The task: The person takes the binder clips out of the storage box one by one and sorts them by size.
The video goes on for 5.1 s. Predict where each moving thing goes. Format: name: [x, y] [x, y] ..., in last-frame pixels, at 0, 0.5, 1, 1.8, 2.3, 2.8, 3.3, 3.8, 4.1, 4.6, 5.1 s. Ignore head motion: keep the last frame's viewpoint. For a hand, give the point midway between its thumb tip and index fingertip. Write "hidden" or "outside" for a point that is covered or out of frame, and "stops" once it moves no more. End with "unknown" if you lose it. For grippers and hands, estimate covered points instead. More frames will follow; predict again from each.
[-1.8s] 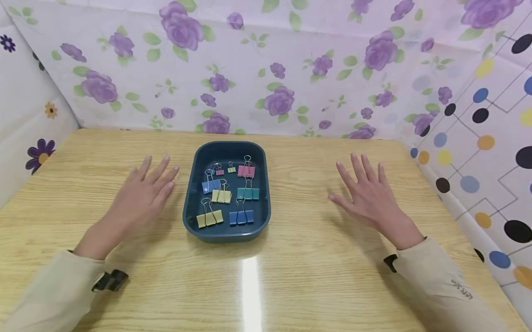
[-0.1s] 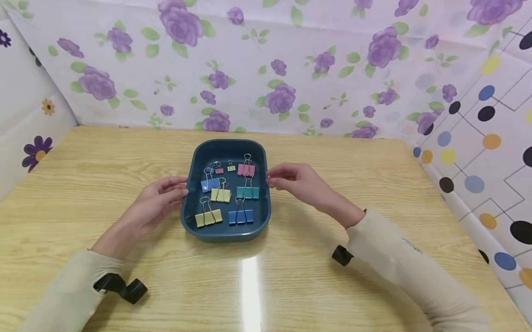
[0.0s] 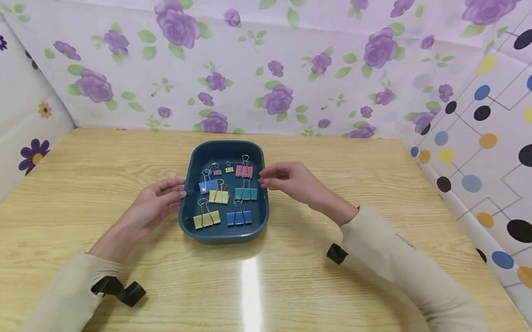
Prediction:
large blue binder clip: [239, 218] [239, 218] [239, 218] [239, 218] [236, 220] [234, 220] [236, 208] [242, 179] [254, 167] [273, 161] [286, 165]
right hand: [260, 179] [243, 184] [233, 189] [228, 199] [227, 200] [226, 201] [227, 189] [233, 159] [247, 146] [265, 141] [278, 147]

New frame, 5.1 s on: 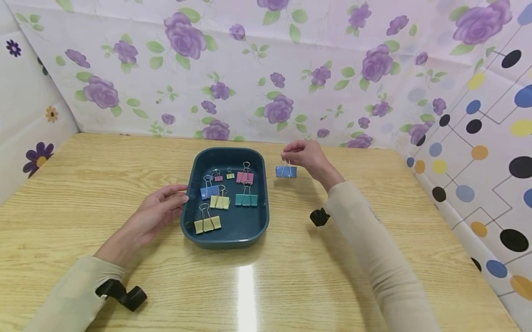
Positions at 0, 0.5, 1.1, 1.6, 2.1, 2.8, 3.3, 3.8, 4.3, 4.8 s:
right hand: [279, 154] [279, 160] [279, 161] [282, 158] [280, 156] [255, 164] [232, 174] [202, 185] [199, 196] [200, 205]

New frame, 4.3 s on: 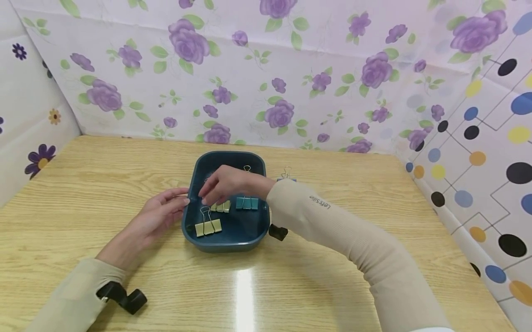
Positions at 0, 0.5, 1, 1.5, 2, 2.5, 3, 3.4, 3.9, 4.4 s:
large yellow binder clip: [209, 227] [208, 227] [211, 222] [214, 209] [238, 192] [265, 171] [283, 170] [297, 170] [313, 177] [316, 184]
right hand: [200, 199] [202, 208] [204, 204] [206, 188] [228, 172] [258, 152] [277, 152] [291, 153] [308, 161] [311, 167]

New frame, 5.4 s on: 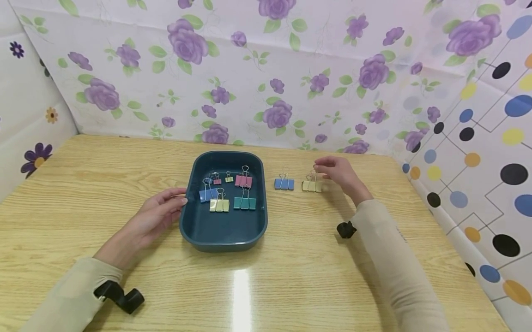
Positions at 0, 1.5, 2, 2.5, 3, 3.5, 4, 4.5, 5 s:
large teal binder clip: [244, 203] [244, 203] [244, 203] [244, 203] [243, 204] [240, 209] [238, 210] [235, 198] [253, 183]
right hand: [311, 165] [271, 176] [251, 174] [240, 178] [235, 183] [232, 192] [233, 194] [232, 182] [247, 165]

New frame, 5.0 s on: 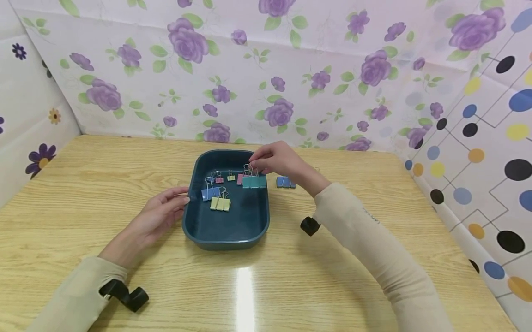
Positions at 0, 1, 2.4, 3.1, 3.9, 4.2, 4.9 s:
large teal binder clip: [254, 182] [298, 163] [339, 178] [340, 185] stops
right hand: [248, 163] [292, 145] [334, 160] [335, 169] [324, 153] [304, 155] [260, 165]

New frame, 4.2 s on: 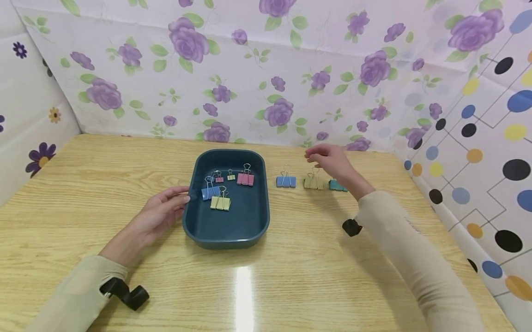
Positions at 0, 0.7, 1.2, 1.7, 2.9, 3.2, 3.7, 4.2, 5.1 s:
medium yellow binder clip: [220, 203] [220, 203] [220, 203] [220, 203] [220, 203] [221, 201] [223, 190] [241, 180] [281, 178]
right hand: [304, 155] [260, 165] [242, 169] [227, 174] [222, 188] [223, 185] [224, 174] [240, 164] [278, 161]

